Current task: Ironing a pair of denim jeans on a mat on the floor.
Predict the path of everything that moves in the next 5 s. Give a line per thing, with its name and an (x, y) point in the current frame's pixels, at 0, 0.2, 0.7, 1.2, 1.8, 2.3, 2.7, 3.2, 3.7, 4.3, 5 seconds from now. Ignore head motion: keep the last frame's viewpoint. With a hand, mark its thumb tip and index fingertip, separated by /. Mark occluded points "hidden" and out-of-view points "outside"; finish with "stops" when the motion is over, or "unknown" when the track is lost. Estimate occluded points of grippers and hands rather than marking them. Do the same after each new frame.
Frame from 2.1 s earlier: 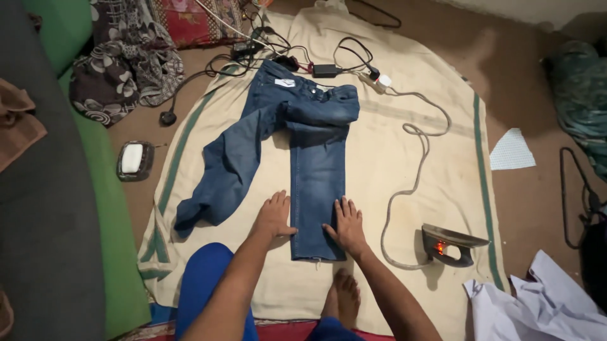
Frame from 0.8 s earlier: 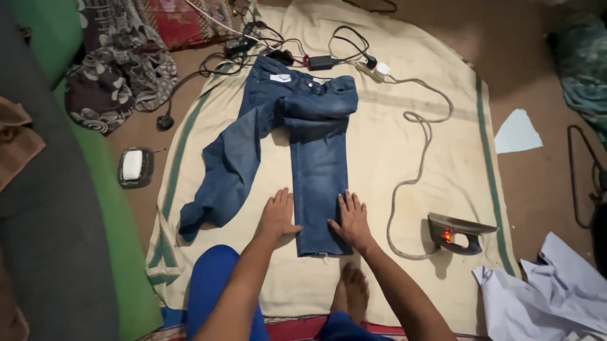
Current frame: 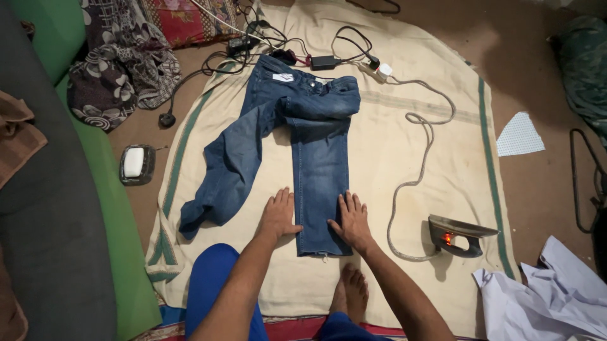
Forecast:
small white folded paper: (283, 78) (283, 78) (283, 78) (283, 78) (283, 78) (235, 90) (203, 98) (170, 107) (158, 93) stops
left hand: (300, 230)/(290, 192) (300, 229)/(289, 192) (300, 227)/(290, 192) (304, 190)/(294, 160) (289, 109)/(286, 100) (286, 101)/(290, 97) unknown
right hand: (328, 222)/(342, 195) (328, 221)/(342, 194) (327, 220)/(341, 193) (323, 198)/(335, 170) (311, 135)/(320, 108) (308, 119)/(316, 99) (309, 121)/(319, 101) (306, 124)/(315, 105) (317, 168)/(325, 147) (324, 223)/(329, 190) (326, 228)/(334, 194)

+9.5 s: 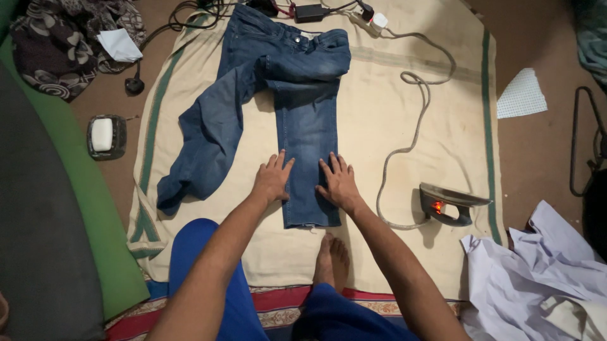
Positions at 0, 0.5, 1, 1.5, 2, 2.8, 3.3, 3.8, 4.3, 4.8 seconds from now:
dark corded clothes iron: (450, 206) (450, 206) (450, 206) (450, 206) (450, 206) (445, 179) (445, 183) (442, 190) stops
left hand: (288, 201)/(293, 158) (288, 202)/(293, 158) (295, 187)/(283, 160) (285, 187)/(277, 160) (287, 202)/(283, 204) (295, 135)/(274, 117) (295, 141)/(277, 115) (296, 173)/(291, 145) (309, 215)/(298, 180) (304, 206)/(293, 175)
right hand: (316, 189)/(322, 158) (317, 189)/(322, 159) (324, 181)/(334, 161) (329, 188)/(338, 177) (346, 197)/(347, 200) (448, 186)/(459, 191) (442, 195)/(452, 195) (411, 214)/(424, 213) (331, 210)/(338, 192) (312, 204)/(318, 183)

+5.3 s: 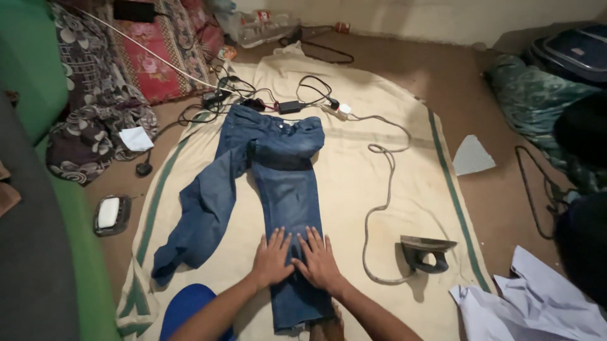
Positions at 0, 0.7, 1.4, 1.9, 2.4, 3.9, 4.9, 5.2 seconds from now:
dark corded clothes iron: (426, 254) (426, 254) (426, 254) (426, 254) (426, 254) (426, 254) (413, 246) (361, 224)
left hand: (294, 267)/(288, 235) (279, 277)/(284, 231) (277, 278)/(280, 232) (276, 280)/(279, 234) (277, 281)/(280, 234) (291, 254)/(286, 228) (290, 255)/(290, 232) (279, 229)/(270, 215)
right hand: (294, 260)/(302, 235) (302, 279)/(305, 233) (298, 280)/(302, 234) (297, 281)/(302, 236) (297, 283)/(303, 237) (394, 278)/(390, 274) (420, 254)/(426, 254) (363, 222)/(368, 224)

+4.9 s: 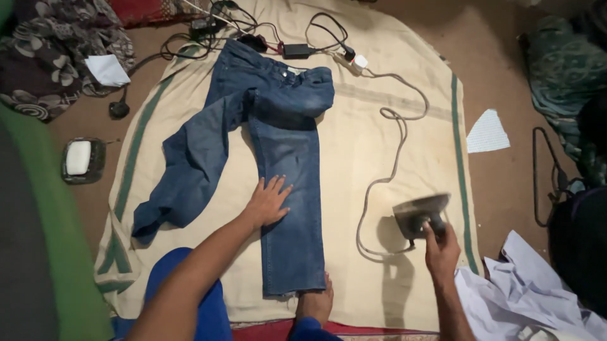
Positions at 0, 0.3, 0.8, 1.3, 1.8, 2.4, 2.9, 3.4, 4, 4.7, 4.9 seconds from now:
blue denim jeans: (267, 134) (267, 134) (267, 130) (266, 137) (261, 140) (256, 143) (249, 140) (255, 143) (255, 141) (249, 145) (249, 145)
dark corded clothes iron: (421, 216) (377, 190) (316, 195) (307, 186) (304, 181) (281, 187) (283, 186) (302, 188) (292, 203) (281, 203) (290, 228)
left hand: (288, 209)/(289, 184) (277, 180)/(268, 163) (268, 146)/(256, 146) (263, 166)/(254, 164) (268, 219)/(261, 218) (258, 209)/(251, 205) (256, 218)/(248, 216) (262, 222)/(256, 223) (264, 234)/(258, 235) (277, 273)/(268, 269) (279, 281)/(273, 277)
right hand: (426, 225)/(431, 225) (378, 189)/(382, 190) (314, 179)/(316, 184) (298, 168)/(299, 176) (300, 170)/(307, 165) (277, 179)/(285, 173) (282, 173)/(287, 176) (302, 174)/(303, 178) (287, 187)/(286, 187) (275, 196)/(272, 190) (284, 230)/(278, 227)

